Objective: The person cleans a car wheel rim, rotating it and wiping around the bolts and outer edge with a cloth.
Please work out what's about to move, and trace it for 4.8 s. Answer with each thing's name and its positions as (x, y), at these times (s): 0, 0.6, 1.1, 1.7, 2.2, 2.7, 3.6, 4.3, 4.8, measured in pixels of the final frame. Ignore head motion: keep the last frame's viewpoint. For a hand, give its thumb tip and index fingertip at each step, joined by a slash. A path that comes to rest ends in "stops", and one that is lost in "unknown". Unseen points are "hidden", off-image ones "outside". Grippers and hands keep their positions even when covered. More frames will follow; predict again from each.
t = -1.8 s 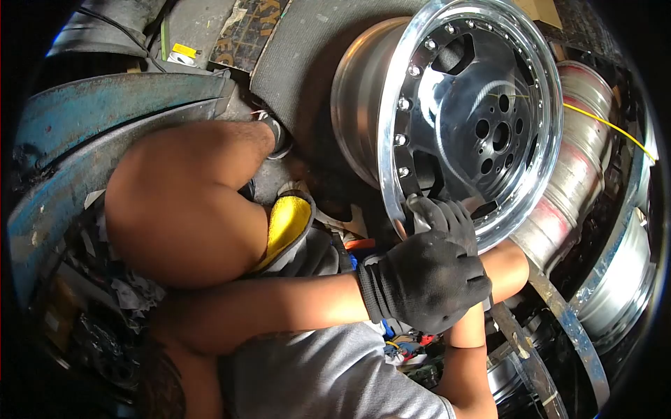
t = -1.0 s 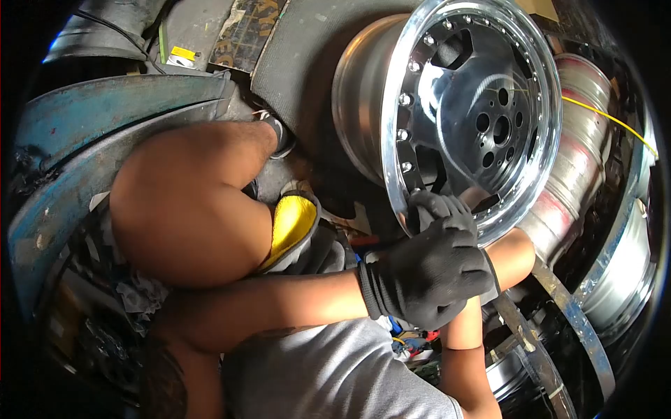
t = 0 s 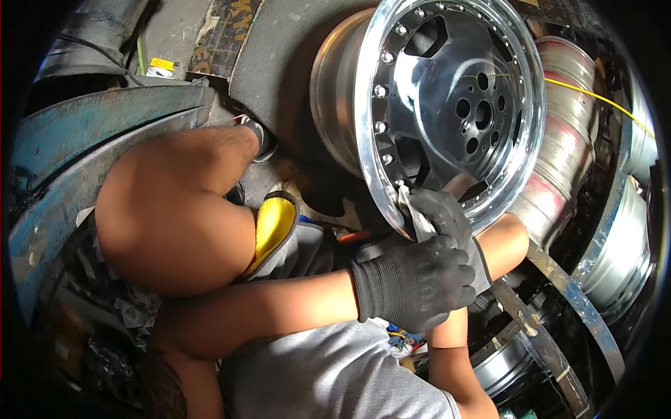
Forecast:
white cloth: (420, 221) (419, 214) (440, 213) (476, 249) (475, 254) (474, 257) (476, 269) (476, 264) (476, 262)
left hand: (364, 264)/(387, 248) (438, 293)/(459, 284) (440, 283)/(460, 276) (455, 264)/(465, 266) (453, 274)/(464, 271) (448, 277)/(462, 276) (459, 276)/(469, 271) stops
right hand: (403, 231)/(408, 196) (410, 237)/(413, 198) (535, 232)/(547, 199) (578, 162)/(576, 153) (582, 200)/(577, 173) (532, 172)/(530, 157) (556, 289)/(565, 268) (527, 330)/(531, 308) (553, 226)/(555, 222)

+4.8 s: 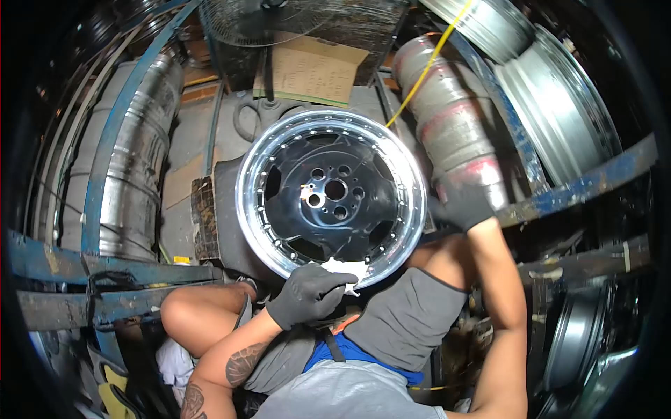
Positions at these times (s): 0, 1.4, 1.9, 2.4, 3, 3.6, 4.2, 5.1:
white cloth: (346, 271) (321, 260) (312, 264) stops
left hand: (340, 290)/(352, 281) (352, 289)/(361, 275) (303, 263)/(297, 255) (318, 266)/(311, 266) (317, 270)/(312, 267) (313, 269)/(309, 266) (326, 268)/(315, 266) (317, 270)/(310, 269)
right hand: (432, 195)/(444, 188) (362, 272)/(343, 246) (324, 251)/(332, 242) (310, 265)/(306, 249) (314, 268)/(309, 254) (309, 261)/(306, 249) (312, 264)/(308, 253) (314, 265)/(310, 256)

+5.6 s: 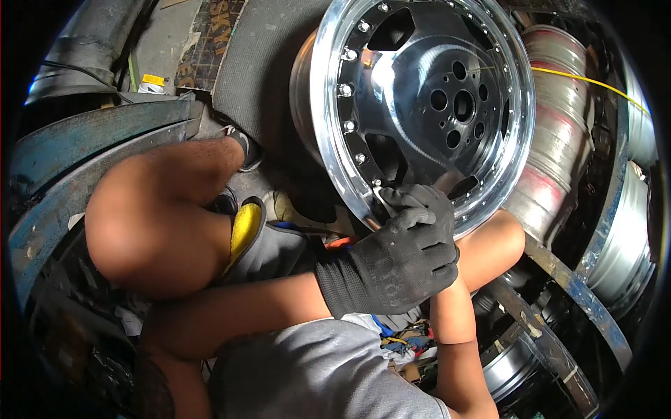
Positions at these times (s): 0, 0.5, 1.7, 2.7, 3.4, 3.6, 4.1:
white cloth: (384, 200) (388, 197) (386, 197) (505, 234) (499, 224) (439, 251) (419, 221)
left hand: (386, 202)/(389, 198) (404, 192)/(401, 181) (439, 289)/(449, 267) (327, 12)/(313, 20) (342, 97)/(336, 79) (346, 72)/(337, 55) (343, 71)/(337, 59)
right hand: (394, 206)/(392, 190) (394, 209)/(393, 197) (389, 217)/(389, 194) (509, 221)/(504, 210) (487, 212)/(481, 203) (423, 233)/(421, 222) (400, 201)/(400, 200)

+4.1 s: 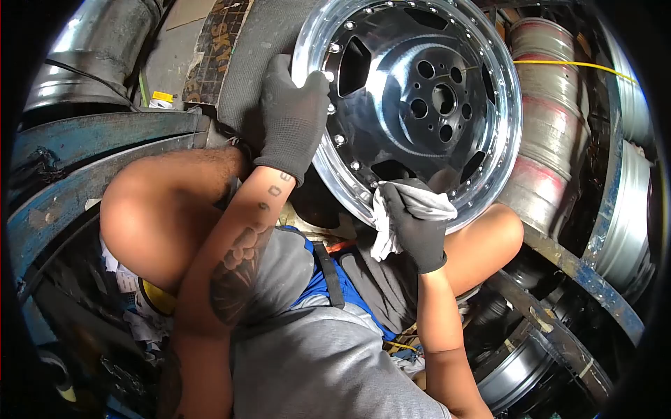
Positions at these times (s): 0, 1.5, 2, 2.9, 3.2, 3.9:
white cloth: (407, 209) (411, 206) (421, 324) (495, 314) (515, 229) (459, 199)
left hand: (321, 75)/(316, 66) (319, 69)/(313, 64) (374, 84)/(372, 67) (482, 276)/(503, 255) (498, 195)/(506, 176) (432, 170)/(419, 153)
right hand: (386, 191)/(387, 191) (386, 200)/(390, 193) (392, 299)/(393, 297) (501, 317)/(521, 297) (533, 217)/(519, 190) (479, 179)/(468, 160)

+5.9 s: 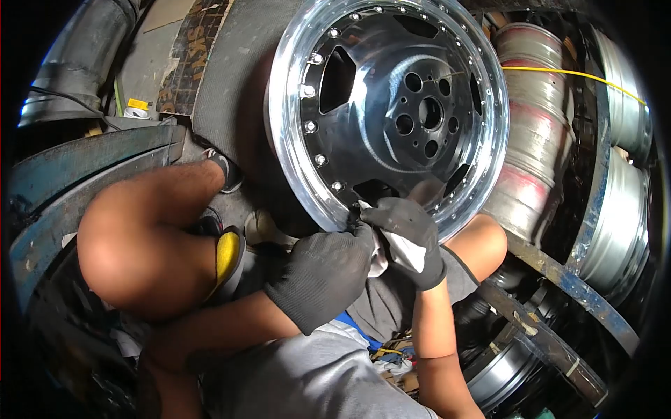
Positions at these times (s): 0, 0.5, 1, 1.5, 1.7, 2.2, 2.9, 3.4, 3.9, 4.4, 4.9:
white cloth: (395, 248) (402, 230) (401, 213) (405, 224) (410, 235) (383, 243) (386, 240) (396, 261) (389, 245) (397, 260) (398, 242)
left hand: (357, 258)/(358, 230) (361, 258)/(356, 243) (364, 255)/(363, 225) (359, 261)/(366, 230) (358, 267)/(367, 235) (362, 287)/(369, 255) (365, 290)/(369, 267) (358, 304)/(369, 278) (361, 305)/(371, 277) (363, 306)/(376, 275) (366, 306)/(378, 276)
right hand: (373, 236)/(367, 215) (369, 217)/(369, 208) (381, 216)/(362, 212) (376, 229)/(371, 205) (375, 230)/(375, 208) (366, 236)/(357, 214) (362, 235)/(358, 213) (370, 241)/(357, 220) (363, 238)/(361, 211) (374, 241)/(362, 219) (372, 236)/(371, 214)

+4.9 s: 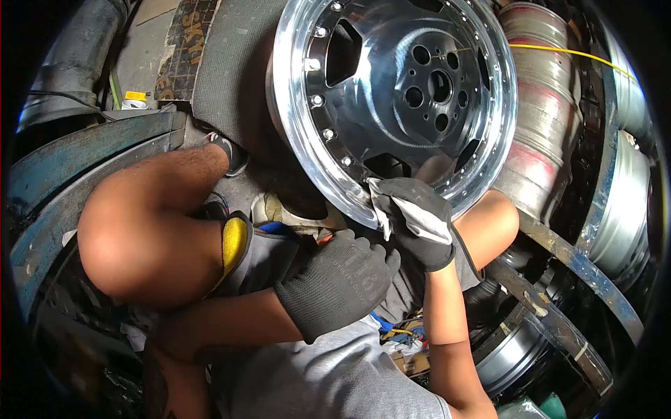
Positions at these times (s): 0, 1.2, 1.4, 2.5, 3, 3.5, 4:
white cloth: (411, 218) (413, 208) (415, 202) (444, 216) (418, 208) (409, 215) (407, 219)
left hand: (380, 286)/(392, 254) (380, 278)/(384, 256) (365, 273)/(363, 258) (412, 198)/(412, 186) (378, 297)/(368, 276) (393, 298)/(395, 272) (404, 296)/(408, 277)
right hand: (384, 212)/(383, 189) (385, 195)/(390, 181) (395, 190)/(401, 175) (463, 201)/(425, 177) (401, 198)/(399, 176) (384, 209)/(380, 188) (382, 204)/(378, 189)

